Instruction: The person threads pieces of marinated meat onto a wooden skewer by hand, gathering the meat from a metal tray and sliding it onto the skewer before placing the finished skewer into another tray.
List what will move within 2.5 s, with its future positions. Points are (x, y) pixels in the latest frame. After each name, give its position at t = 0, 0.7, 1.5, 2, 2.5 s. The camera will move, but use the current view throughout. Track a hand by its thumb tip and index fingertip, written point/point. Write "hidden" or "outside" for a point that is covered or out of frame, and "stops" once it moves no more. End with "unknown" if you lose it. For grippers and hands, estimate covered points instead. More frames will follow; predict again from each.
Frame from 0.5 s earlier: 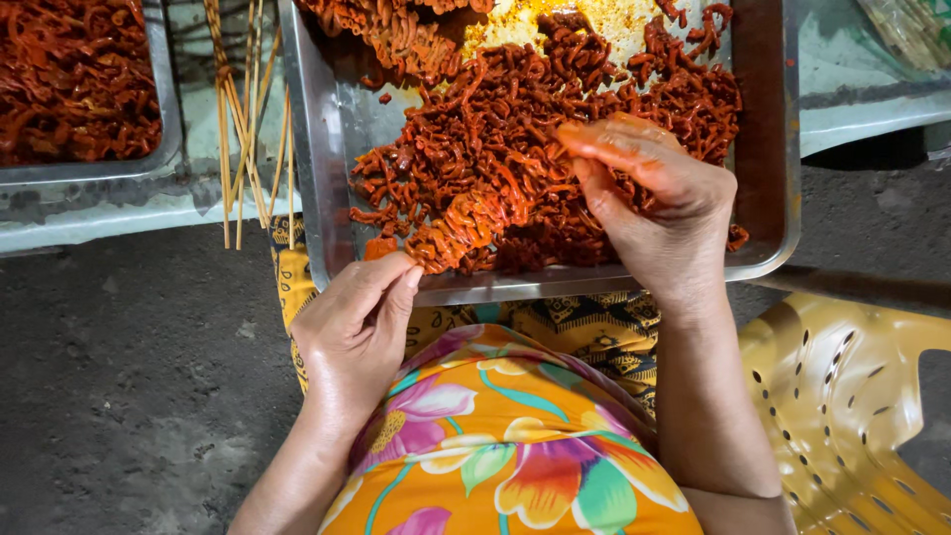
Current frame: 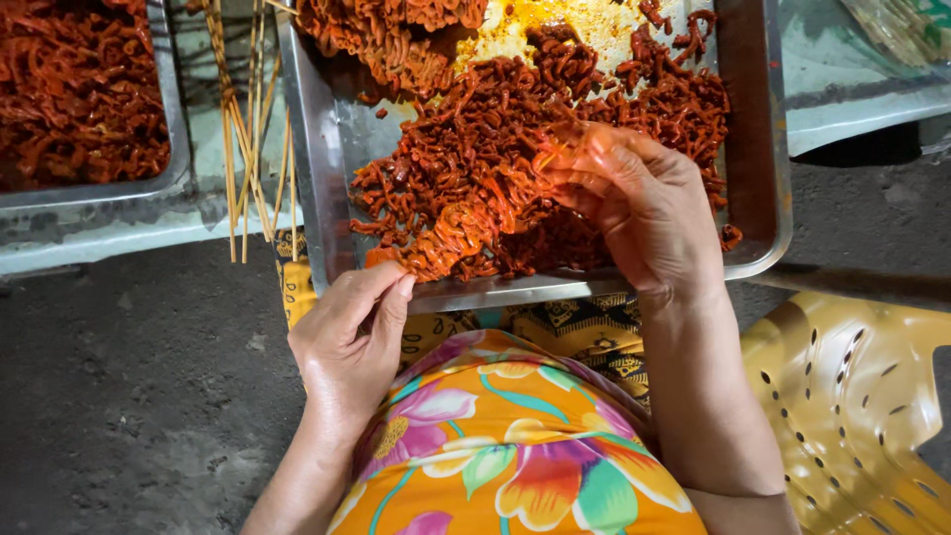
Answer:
right hand: (609, 148)/(586, 139) (599, 163)/(595, 136) (586, 176)/(585, 156) (556, 195)/(562, 146) (545, 196)/(546, 145)

